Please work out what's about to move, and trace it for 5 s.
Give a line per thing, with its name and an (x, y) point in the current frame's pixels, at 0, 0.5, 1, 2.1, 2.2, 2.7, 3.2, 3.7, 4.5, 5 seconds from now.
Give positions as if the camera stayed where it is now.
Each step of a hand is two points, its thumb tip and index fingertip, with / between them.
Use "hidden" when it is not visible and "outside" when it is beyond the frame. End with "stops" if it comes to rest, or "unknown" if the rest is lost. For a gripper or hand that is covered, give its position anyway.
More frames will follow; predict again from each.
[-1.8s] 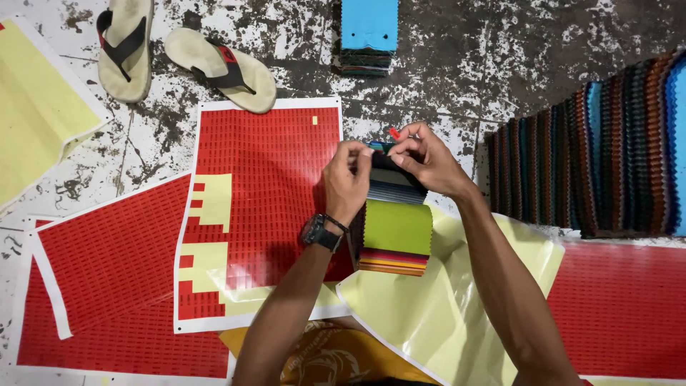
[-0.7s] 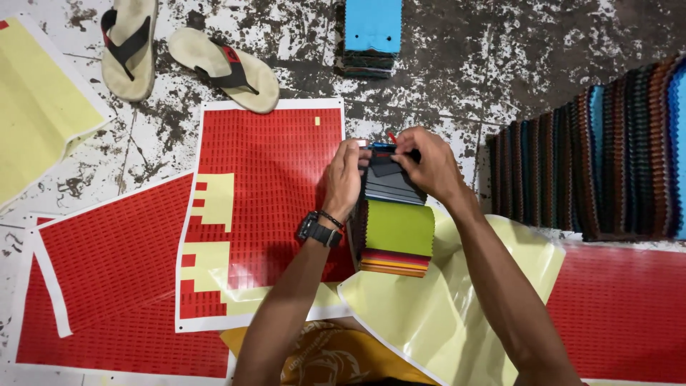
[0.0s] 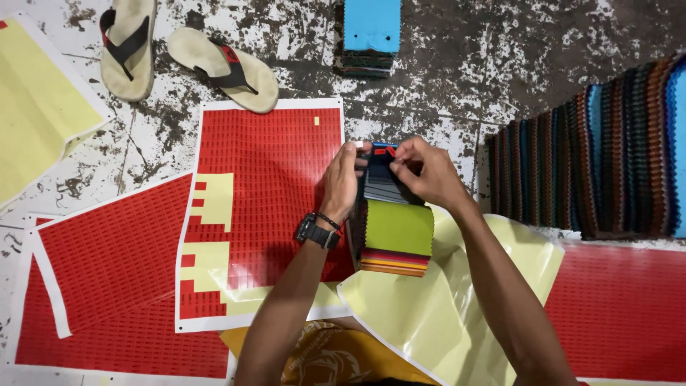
small red sticker: (391, 151) (388, 149) (386, 152) (394, 130) (392, 134) (395, 156) (396, 132) (402, 153) (399, 130) (394, 131)
right hand: (393, 169)/(397, 156) (390, 171)/(394, 155) (389, 192)/(391, 157) (399, 163)/(398, 138) (401, 161)/(398, 143) (403, 171)/(403, 168) (403, 163)/(401, 140) (408, 159)/(405, 160) (406, 156)/(402, 137) (402, 154)/(398, 137)

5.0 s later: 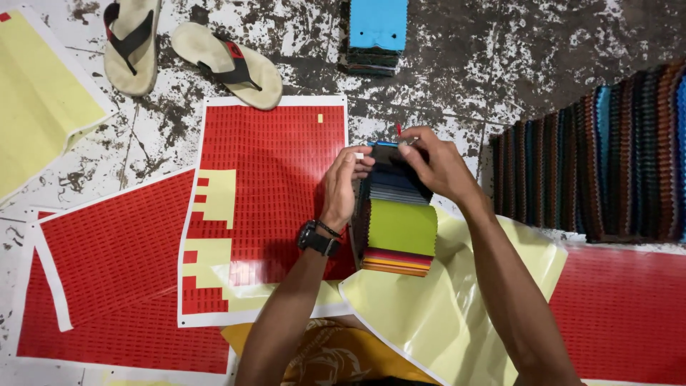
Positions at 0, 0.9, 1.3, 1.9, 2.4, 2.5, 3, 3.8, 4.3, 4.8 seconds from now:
small red sticker: (399, 130) (398, 130) (401, 155) (409, 137) (413, 121) (413, 121) (399, 125) (408, 122) (389, 138) (392, 131)
right hand: (406, 153)/(402, 136) (407, 161)/(404, 140) (410, 175)/(405, 159) (407, 168)/(414, 144) (415, 145)/(418, 124) (414, 144)/(418, 125) (404, 154)/(402, 131) (407, 149)/(410, 128) (403, 167)/(395, 143) (399, 162)/(397, 138)

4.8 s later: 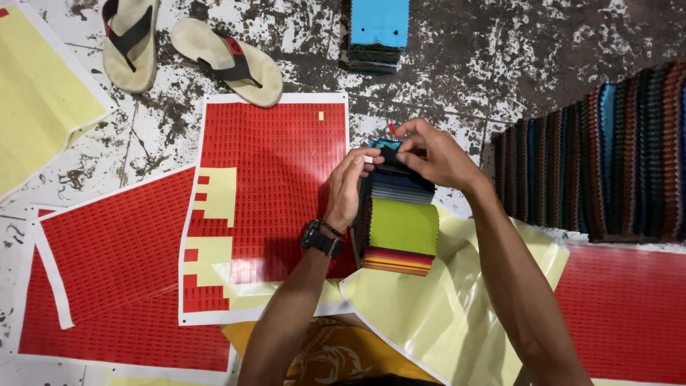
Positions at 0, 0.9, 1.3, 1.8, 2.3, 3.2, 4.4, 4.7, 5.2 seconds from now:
small red sticker: (392, 129) (385, 144) (383, 149) (383, 149) (384, 149) (385, 164) hidden hidden hidden
small red sticker with white back: (368, 159) (369, 157) (369, 157) (373, 161) (354, 149) (352, 149) (383, 166) (383, 160) (382, 151)
left hand: (358, 155)/(379, 152) (360, 155)/(376, 149) (360, 153)/(364, 141) (362, 157)/(372, 147) (344, 149)/(370, 143) (342, 146)/(370, 144) (379, 162)/(374, 140) (379, 162)/(376, 141) (371, 155)/(380, 151)
right hand: (400, 160)/(398, 136) (392, 161)/(392, 161) (394, 163)/(393, 158) (388, 159)/(401, 157) (402, 163)/(399, 160) (399, 170)/(406, 161) (385, 158)/(373, 156) (383, 165)/(378, 155) (395, 145)/(390, 153)

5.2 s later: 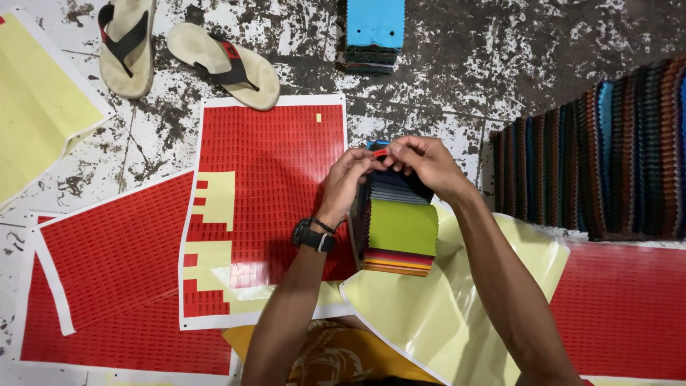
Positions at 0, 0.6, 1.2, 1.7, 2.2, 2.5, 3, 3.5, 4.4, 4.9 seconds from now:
left hand: (369, 158)/(377, 153) (380, 163)/(382, 162) (364, 167)/(371, 158) (364, 167)/(382, 155) (361, 173)/(378, 159) (362, 172)/(377, 156) (363, 169)/(375, 155) (360, 165)/(370, 149) (364, 163)/(378, 152) (367, 165)/(388, 150)
right hand: (392, 147)/(388, 155) (391, 163)/(389, 160) (389, 156)/(386, 152) (391, 156)/(386, 154) (398, 154)/(397, 145) (397, 160)/(398, 160) (400, 161)/(403, 153) (397, 161)/(399, 151) (401, 160)/(397, 150) (405, 173)/(403, 166)

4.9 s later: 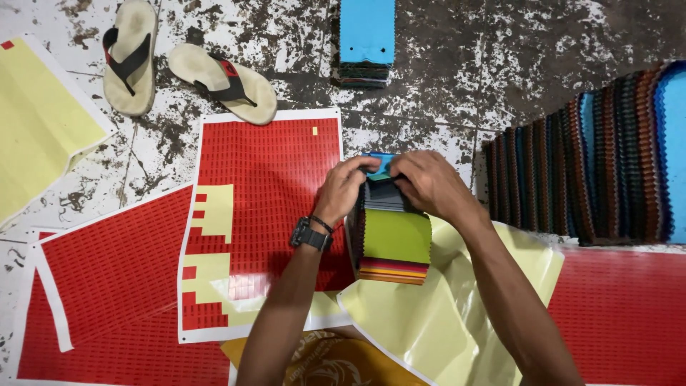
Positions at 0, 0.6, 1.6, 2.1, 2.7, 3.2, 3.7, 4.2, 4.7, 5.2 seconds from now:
multicolour fabric swatch book with blue cover: (394, 218) (393, 220) (394, 218) (395, 223) (397, 249) (395, 259) (393, 213) (393, 217) (396, 217) (400, 222)
left hand: (360, 177)/(380, 163) (365, 201)/(376, 171) (378, 192)/(374, 162) (389, 187)/(389, 172) (368, 247)/(382, 239) (372, 247)/(385, 236) (366, 155)/(373, 136) (387, 183)/(377, 141) (384, 166)/(373, 145) (402, 232)/(366, 175)
right hand: (397, 184)/(395, 178) (398, 210)/(368, 155) (392, 177)/(384, 151) (410, 271)/(431, 252) (402, 278)/(411, 287) (405, 289)/(391, 266) (438, 178)/(402, 174) (401, 193)/(426, 147) (404, 186)/(408, 171) (414, 183)/(408, 171)

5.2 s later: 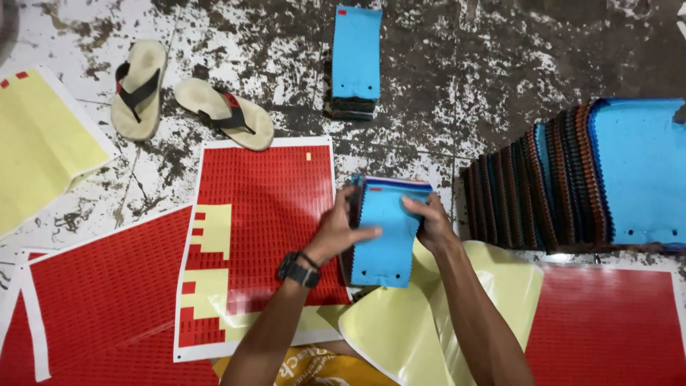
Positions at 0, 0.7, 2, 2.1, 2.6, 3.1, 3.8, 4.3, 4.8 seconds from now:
multicolour fabric swatch book with blue cover: (387, 233) (386, 111) (363, 41) (363, 42) (365, 48) (359, 46) stops
stack of blue-covered fabric swatch books: (376, 211) (376, 211) (376, 211) (376, 211) (376, 211) (376, 211) (376, 231) (376, 230) (384, 228)
left hand: (390, 238)/(356, 189) (373, 153)/(354, 139) (349, 76)/(336, 78) (349, 76)/(335, 80) (333, 24)/(332, 9) (325, 32)/(309, 23) (373, 204)/(361, 210) (369, 209)/(358, 211) (367, 191)/(359, 168)
right hand: (399, 196)/(393, 186) (400, 46)/(391, 56) outside outside/(373, 1) (389, 11)/(375, 4) (411, 18)/(408, 14) (387, 197)/(396, 202) (395, 200)/(403, 200) (423, 200)/(414, 188)

